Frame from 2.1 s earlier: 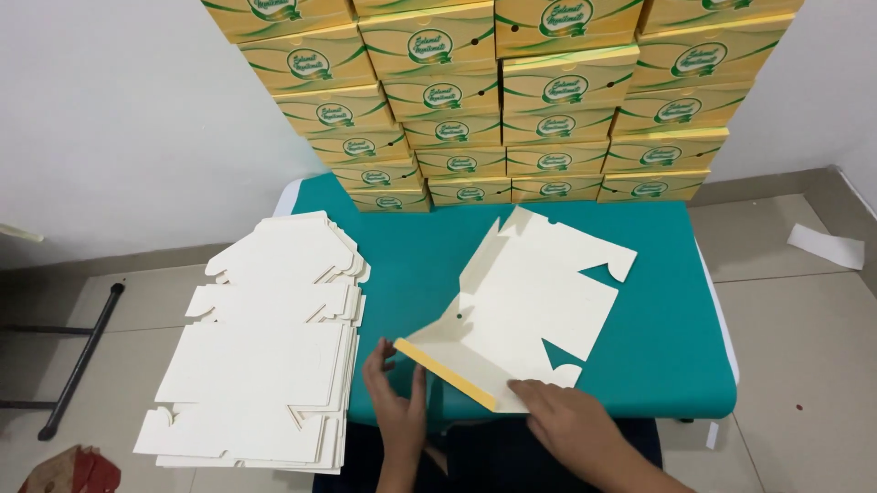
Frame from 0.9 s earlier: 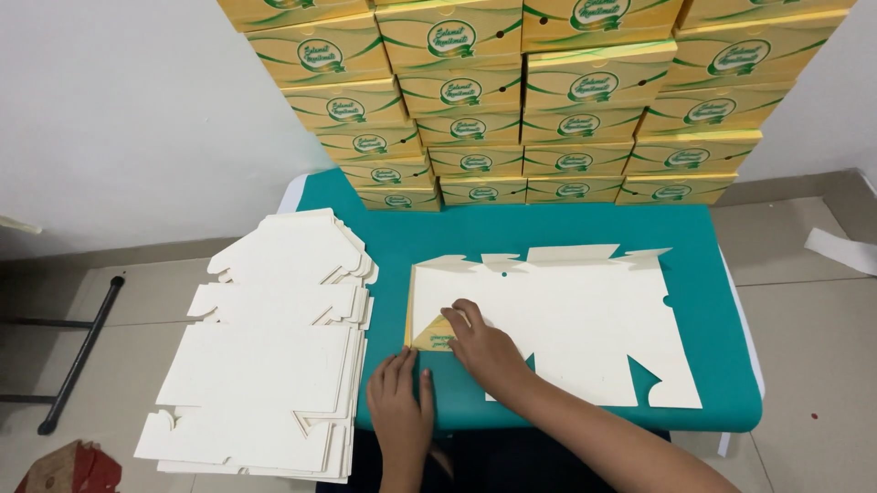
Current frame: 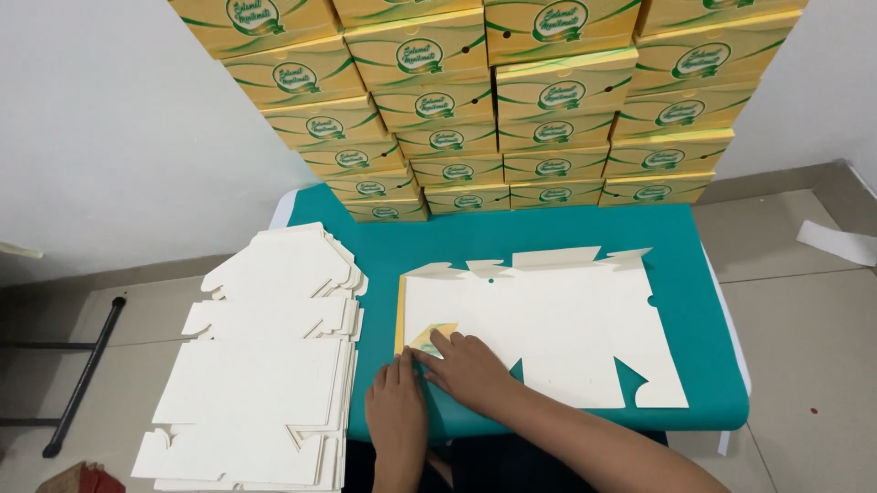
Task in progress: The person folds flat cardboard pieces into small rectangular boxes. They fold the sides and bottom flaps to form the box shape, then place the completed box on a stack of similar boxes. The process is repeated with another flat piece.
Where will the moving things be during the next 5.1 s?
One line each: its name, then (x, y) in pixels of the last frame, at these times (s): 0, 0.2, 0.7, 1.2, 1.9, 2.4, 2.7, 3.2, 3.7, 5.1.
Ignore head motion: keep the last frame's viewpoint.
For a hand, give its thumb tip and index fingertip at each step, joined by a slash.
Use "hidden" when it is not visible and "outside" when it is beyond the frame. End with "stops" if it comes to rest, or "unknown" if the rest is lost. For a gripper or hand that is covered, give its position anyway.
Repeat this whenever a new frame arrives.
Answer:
yellow and white cardboard snack box: (532, 322) (533, 322) (532, 322) (529, 321) (524, 306) (526, 301) (522, 307) (520, 312) (514, 310) (506, 307)
left hand: (416, 376)/(404, 349) (415, 378)/(404, 350) (418, 375)/(408, 358) (426, 378)/(414, 354) (441, 375)/(412, 347) (504, 381)/(468, 334) (503, 382)/(467, 335) (502, 384)/(464, 335) (501, 385)/(463, 335) (504, 386)/(490, 340)
right hand: (425, 373)/(413, 347) (425, 375)/(413, 348) (455, 385)/(454, 354) (473, 418)/(452, 372) (489, 343)/(480, 320) (489, 342)/(480, 325) (499, 372)/(482, 340) (507, 405)/(499, 355) (552, 353)/(540, 325) (564, 394)/(552, 361)

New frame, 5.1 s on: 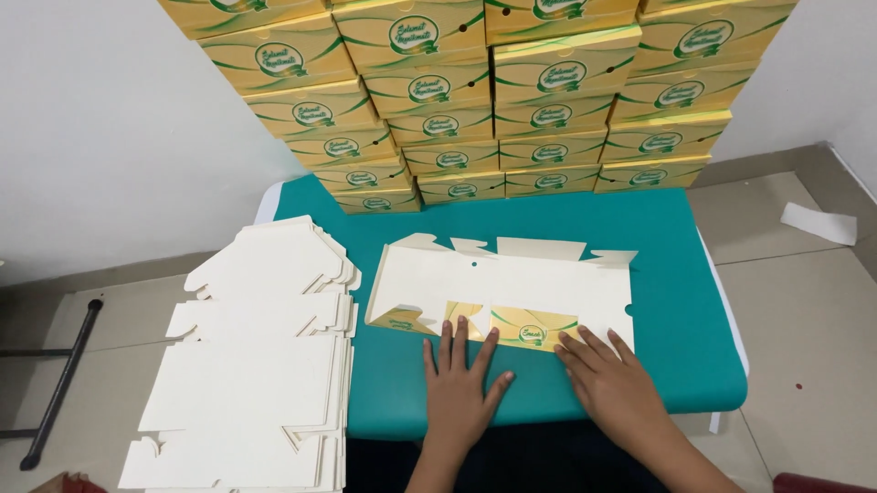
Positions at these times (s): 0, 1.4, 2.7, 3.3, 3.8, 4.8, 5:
yellow and white cardboard snack box: (510, 293) (505, 295) (506, 293) (497, 287) (497, 285) (484, 289) (484, 289)
left hand: (512, 372)/(496, 326) (593, 289)/(564, 243) (573, 296)/(559, 263) (528, 332)/(530, 324) (529, 329)/(531, 322) (468, 352)/(433, 323) (478, 360)/(438, 327)
right hand: (569, 378)/(557, 346) (605, 350)/(632, 300) (571, 360)/(573, 337) (566, 329)/(560, 318) (556, 331)/(561, 332) (543, 332)/(543, 326) (542, 329)/(543, 324)

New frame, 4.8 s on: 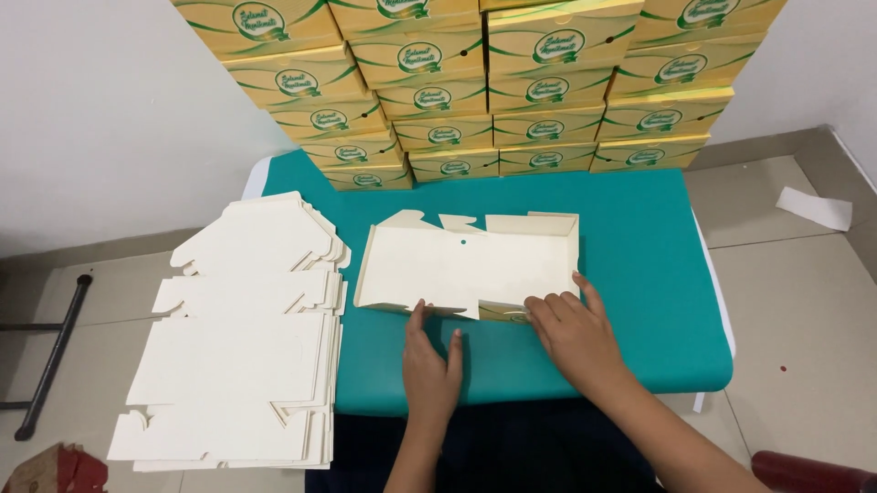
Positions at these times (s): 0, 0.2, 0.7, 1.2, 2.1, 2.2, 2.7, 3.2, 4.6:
yellow and white cardboard snack box: (473, 268) (473, 268) (478, 262) (475, 262) (480, 255) (481, 254) (482, 251) (500, 286) (563, 250)
left hand: (455, 332)/(421, 302) (465, 340)/(426, 306) (504, 330)/(471, 295) (522, 330)/(500, 295) (529, 337)/(522, 305) (532, 338)/(523, 305) (524, 347)/(508, 313) (568, 393)/(522, 329) (513, 322)/(522, 308)
right hand: (531, 312)/(531, 307) (530, 310)/(532, 304) (530, 310)/(530, 303) (529, 311)/(529, 304) (528, 317)/(529, 308) (530, 319)/(526, 293) (576, 265)/(589, 230) (563, 329)/(562, 317) (551, 313)/(540, 304)

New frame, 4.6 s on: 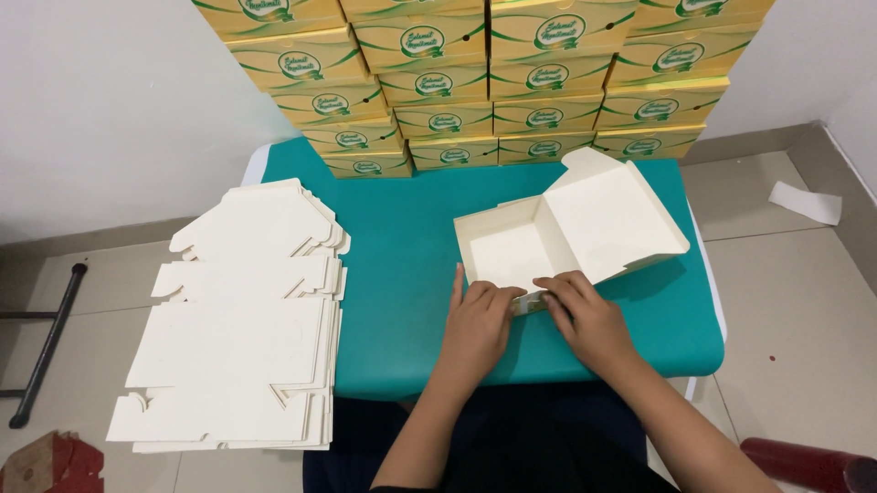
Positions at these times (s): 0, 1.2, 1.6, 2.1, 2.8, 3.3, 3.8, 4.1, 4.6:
yellow and white cardboard snack box: (559, 236) (558, 239) (561, 239) (540, 229) (525, 222) (514, 206) stops
left hand: (510, 306)/(519, 292) (511, 310)/(505, 287) (536, 328)/(523, 281) (486, 270)/(462, 225) (474, 207)/(476, 185) (442, 175)/(441, 149) (470, 201)/(456, 160) (460, 197)/(453, 159) (468, 205)/(455, 161)
right hand: (547, 297)/(536, 288) (533, 307)/(532, 307) (536, 308)/(536, 308) (547, 288)/(556, 294) (578, 178)/(569, 169) (567, 182)/(555, 157) (564, 192)/(567, 154) stops

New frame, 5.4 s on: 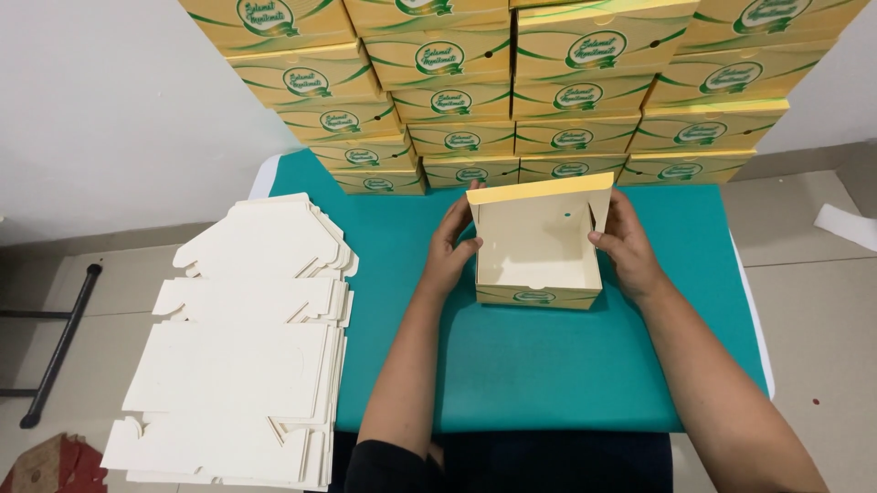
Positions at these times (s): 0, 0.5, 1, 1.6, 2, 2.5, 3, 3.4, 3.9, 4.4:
left hand: (481, 241)/(477, 184) (481, 238)/(476, 186) (479, 238)/(473, 185) (480, 239)/(476, 187) (480, 240)/(476, 188) (478, 241)/(476, 187) (475, 239)/(472, 188) (477, 244)/(476, 187) (501, 259)/(490, 209) (506, 258)/(498, 214)
right hand: (591, 232)/(594, 185) (596, 230)/(598, 185) (594, 232)/(594, 189) (587, 236)/(592, 190) (585, 237)/(591, 192) (586, 242)/(590, 193) (586, 249)/(581, 193) (584, 249)/(578, 196) (556, 262)/(569, 195) (557, 265)/(554, 218)

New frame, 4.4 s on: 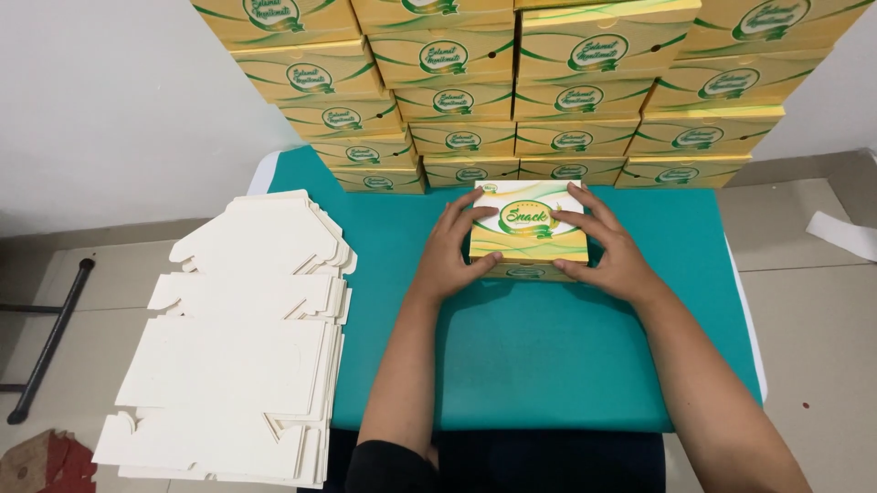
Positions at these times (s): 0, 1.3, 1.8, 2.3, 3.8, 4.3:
yellow and white cardboard snack box: (529, 229) (521, 235) (259, 246) (274, 152) (286, 157) (286, 157)
flat die-cut cardboard box blank: (229, 331) (229, 331) (229, 331) (229, 331) (254, 334) (250, 317)
left hand: (503, 255)/(497, 212) (490, 256)/(467, 230) (235, 298)/(198, 271) (240, 170)/(234, 159) (138, 470)/(110, 465) (106, 469)/(84, 456)
right hand: (553, 263)/(552, 217) (545, 286)/(547, 233) (329, 288)/(327, 243) (276, 214)/(284, 162) (302, 480)/(273, 433) (278, 474)/(273, 428)

